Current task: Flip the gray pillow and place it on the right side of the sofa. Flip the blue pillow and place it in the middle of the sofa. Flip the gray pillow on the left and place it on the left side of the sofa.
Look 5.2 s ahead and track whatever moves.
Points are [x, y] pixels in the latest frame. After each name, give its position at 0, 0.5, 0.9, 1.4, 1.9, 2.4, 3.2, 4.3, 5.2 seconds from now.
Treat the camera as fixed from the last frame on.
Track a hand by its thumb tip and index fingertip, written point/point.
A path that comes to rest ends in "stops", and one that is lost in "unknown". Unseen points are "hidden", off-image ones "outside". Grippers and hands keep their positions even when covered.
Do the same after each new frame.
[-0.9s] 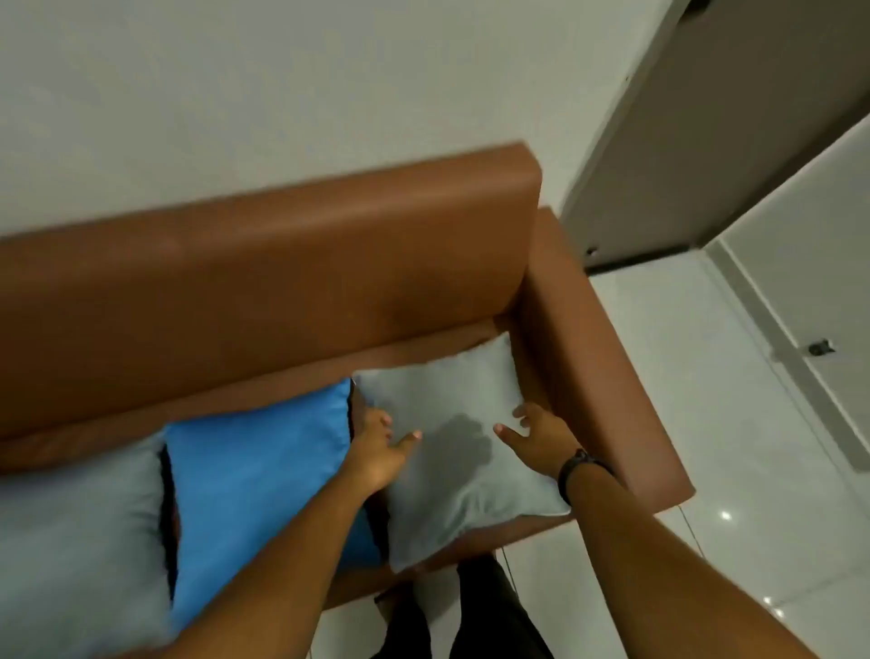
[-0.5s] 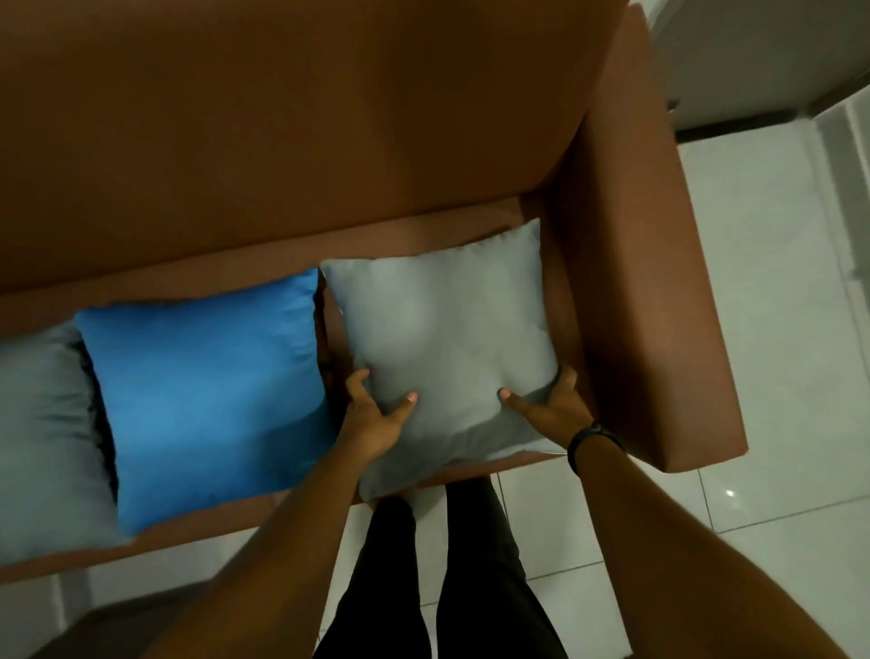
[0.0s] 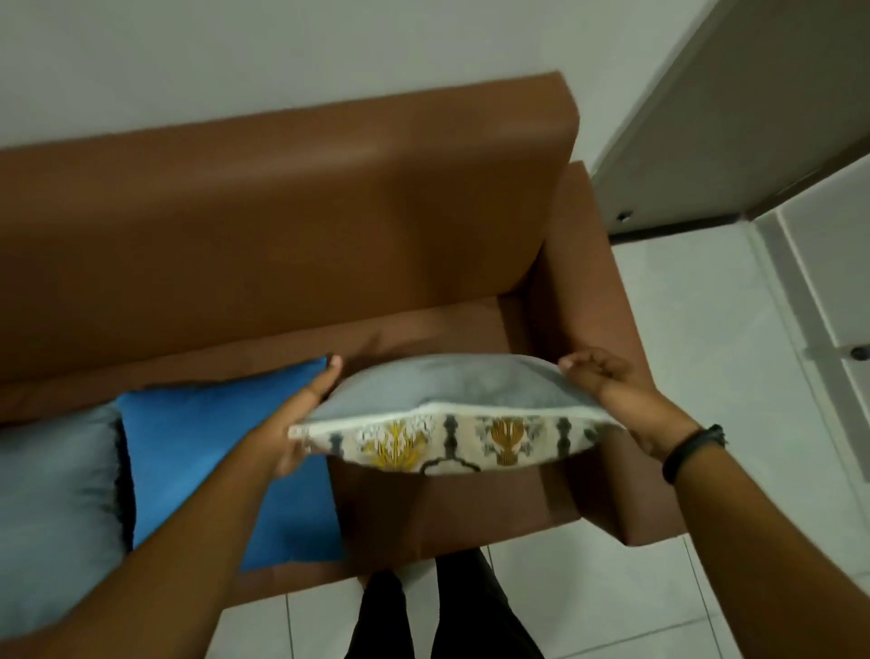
cream floral pillow with gray back: [453, 412] [442, 290] [440, 270] [402, 281] [224, 350] stops
blue pillow with fan pattern: [224, 469] [224, 469] [224, 469] [224, 469] [240, 465] [218, 482] [199, 341] [132, 340] [132, 340]
cream floral pillow with gray back: [54, 516] [54, 516] [54, 516] [54, 516] [54, 516] [54, 516] [54, 516] [100, 497] [69, 372]
left hand: [342, 361]/[367, 397] [338, 247]/[362, 277] [450, 350]/[457, 279] [426, 362]/[430, 293] [162, 482]/[128, 469] [111, 497]/[117, 481] [115, 334]/[54, 314] outside outside
right hand: [556, 363]/[559, 370] [511, 225]/[523, 221] [455, 344]/[455, 278] [458, 341]/[482, 272] [278, 498]/[321, 468] [277, 451]/[309, 448] [240, 297]/[310, 277] [91, 583]/[118, 538] outside

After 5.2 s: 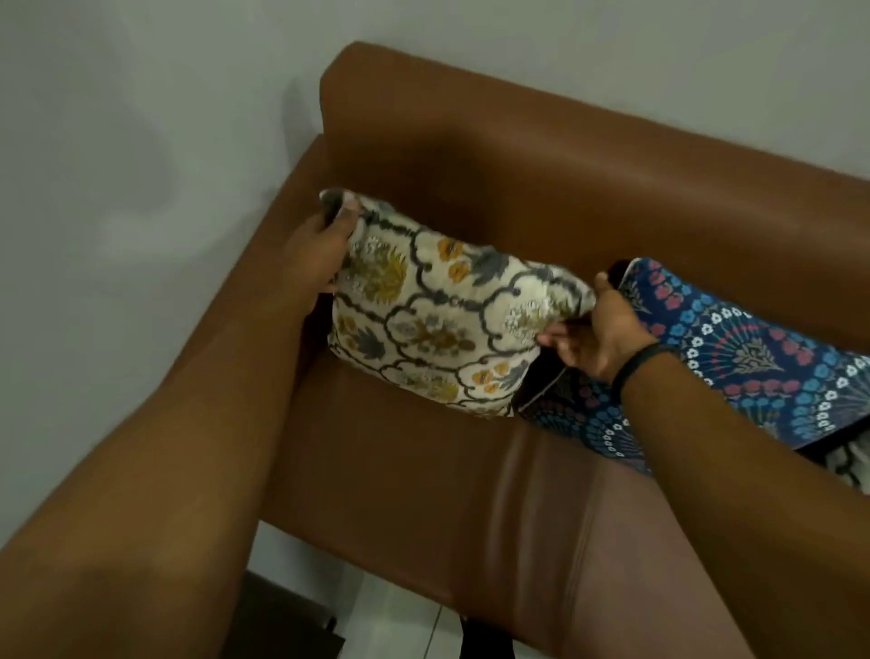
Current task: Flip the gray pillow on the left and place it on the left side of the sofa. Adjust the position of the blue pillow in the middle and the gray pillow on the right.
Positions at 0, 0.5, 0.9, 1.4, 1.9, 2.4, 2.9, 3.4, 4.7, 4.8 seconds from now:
cream floral pillow with gray back: [851, 462] [851, 462] [851, 462] [851, 462] [851, 462] [851, 462] [851, 462] [851, 462] [851, 462] outside
blue pillow with fan pattern: [714, 380] [714, 380] [714, 380] [714, 380] [714, 380] [714, 380] [714, 380] [708, 385] [634, 349] [634, 349]
cream floral pillow with gray back: [442, 312] [457, 286] [469, 285] [383, 279] [351, 271] [360, 274] [320, 286] stops
left hand: [356, 191]/[355, 208] [445, 344]/[433, 268] [435, 351]/[405, 255] [387, 341]/[281, 312] [377, 335]/[274, 329] [374, 354]/[266, 352] [520, 413]/[481, 374] [656, 411]/[621, 307] outside outside
right hand: [599, 276]/[551, 304] [468, 369]/[443, 307] [465, 365]/[516, 297] [439, 307]/[446, 206] [419, 282]/[379, 187] [410, 314]/[413, 195] [603, 400]/[661, 382] [748, 424]/[830, 398] outside outside

